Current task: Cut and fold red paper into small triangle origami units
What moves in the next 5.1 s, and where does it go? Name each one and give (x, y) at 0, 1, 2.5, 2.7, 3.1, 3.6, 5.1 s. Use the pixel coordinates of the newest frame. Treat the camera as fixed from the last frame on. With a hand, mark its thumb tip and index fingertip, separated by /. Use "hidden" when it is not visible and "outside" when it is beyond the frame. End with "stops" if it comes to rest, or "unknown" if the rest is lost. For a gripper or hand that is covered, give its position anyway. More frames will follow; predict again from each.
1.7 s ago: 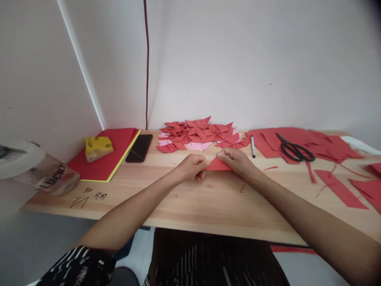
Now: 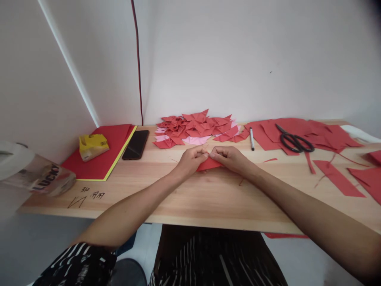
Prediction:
folded red paper triangle: (209, 164) (206, 160) (212, 165) (216, 160) (217, 158) (214, 165) (201, 153)
left hand: (210, 155)/(207, 157) (206, 152)/(205, 157) (213, 157)/(208, 163) (213, 156)/(205, 165) (212, 156)/(202, 167) (214, 155)/(208, 162) (199, 146)/(195, 149)
right hand: (210, 154)/(220, 161) (211, 154)/(219, 162) (214, 153)/(218, 159) (218, 149)/(223, 157) (219, 147)/(225, 154) (215, 152)/(224, 159) (218, 153)/(224, 159)

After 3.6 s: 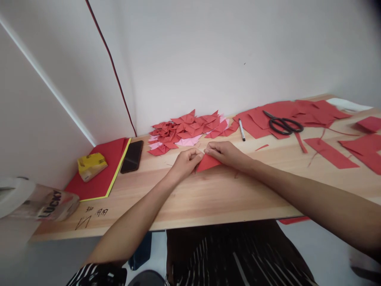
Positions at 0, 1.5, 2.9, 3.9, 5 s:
folded red paper triangle: (207, 163) (193, 154) (199, 147) stops
left hand: (205, 154)/(201, 161) (189, 148)/(187, 151) (200, 152)/(196, 154) (194, 148)/(193, 152) (203, 152)/(200, 157)
right hand: (206, 150)/(216, 155) (209, 151)/(216, 155) (205, 151)/(210, 160) (204, 154)/(209, 162) (204, 154)/(213, 159)

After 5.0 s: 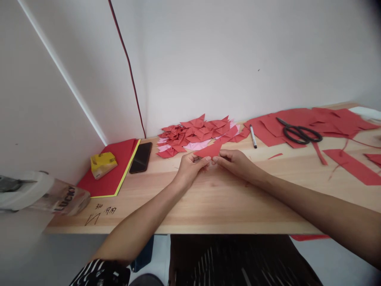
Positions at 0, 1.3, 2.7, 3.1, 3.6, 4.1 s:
folded red paper triangle: (210, 150) (213, 163) (213, 158) (210, 155) (210, 152) (212, 156)
left hand: (213, 158)/(209, 162) (211, 164)/(208, 166) (210, 159)/(213, 162) (211, 160)/(211, 163) (210, 160)/(207, 158) (215, 164)/(212, 154)
right hand: (213, 159)/(223, 165) (218, 158)/(207, 147) (217, 160)/(216, 156) (219, 156)/(219, 158) (216, 158)/(224, 163) (214, 164)/(218, 168)

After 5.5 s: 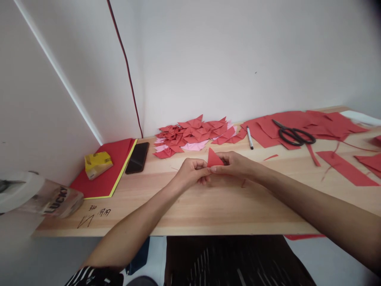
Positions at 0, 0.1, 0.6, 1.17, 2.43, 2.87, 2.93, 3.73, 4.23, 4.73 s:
folded red paper triangle: (214, 160) (218, 163) (222, 175) (209, 155) (203, 142) (203, 141) (201, 140) (191, 136) stops
black scissors: (293, 135) (293, 135) (293, 135) (293, 135) (290, 133) (273, 138) (270, 139) (230, 151) (228, 154) (226, 155)
left hand: (216, 170)/(209, 175) (217, 174)/(212, 179) (219, 176)/(211, 183) (211, 161)/(206, 169) (205, 144)/(203, 150) (204, 144)/(203, 149) (202, 143)/(201, 148) (191, 138)/(191, 141) stops

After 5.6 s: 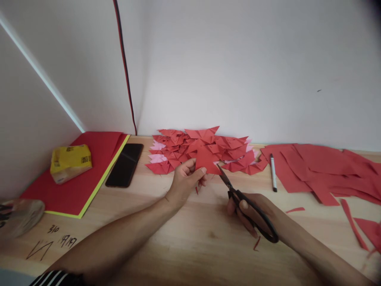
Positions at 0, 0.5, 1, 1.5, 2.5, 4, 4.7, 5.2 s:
folded red paper triangle: (205, 161) (205, 161) (205, 162) (208, 164) (213, 171) (218, 179) (218, 185) (224, 193)
black scissors: (245, 204) (244, 203) (244, 203) (247, 209) (247, 210) (249, 213) (248, 215) (252, 221)
left hand: (208, 169)/(204, 170) (207, 169)/(204, 170) (208, 169)/(205, 170) (209, 171)/(207, 171) (215, 177)/(210, 179) (221, 186)/(214, 188) (216, 177)/(212, 185) (222, 184)/(220, 192)
right hand: (236, 199)/(236, 218) (234, 198)/(232, 217) (232, 198)/(233, 217) (243, 206)/(246, 229) (234, 202)/(240, 222) (236, 207)/(245, 224) (235, 214)/(247, 228) (235, 219)/(249, 232)

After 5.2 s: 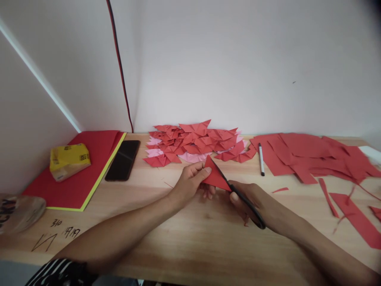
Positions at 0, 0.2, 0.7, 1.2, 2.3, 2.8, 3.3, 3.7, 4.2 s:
folded red paper triangle: (215, 176) (214, 176) (214, 176) (217, 181) (216, 181) (215, 176) (196, 156) (195, 154) (204, 164)
black scissors: (239, 196) (238, 195) (238, 194) (239, 197) (237, 196) (299, 168) (310, 174) (322, 181) (322, 181)
left hand: (213, 168)/(212, 177) (212, 168)/(212, 177) (212, 168)/(211, 177) (216, 173)/(215, 183) (216, 174)/(215, 183) (212, 168)/(211, 177) (192, 152)/(191, 162) (191, 152)/(188, 162) (199, 158)/(196, 169)
right hand: (225, 198)/(238, 208) (226, 194)/(238, 209) (227, 193)/(236, 210) (226, 197)/(235, 210) (223, 191)/(232, 209) (276, 167)/(285, 178) unknown

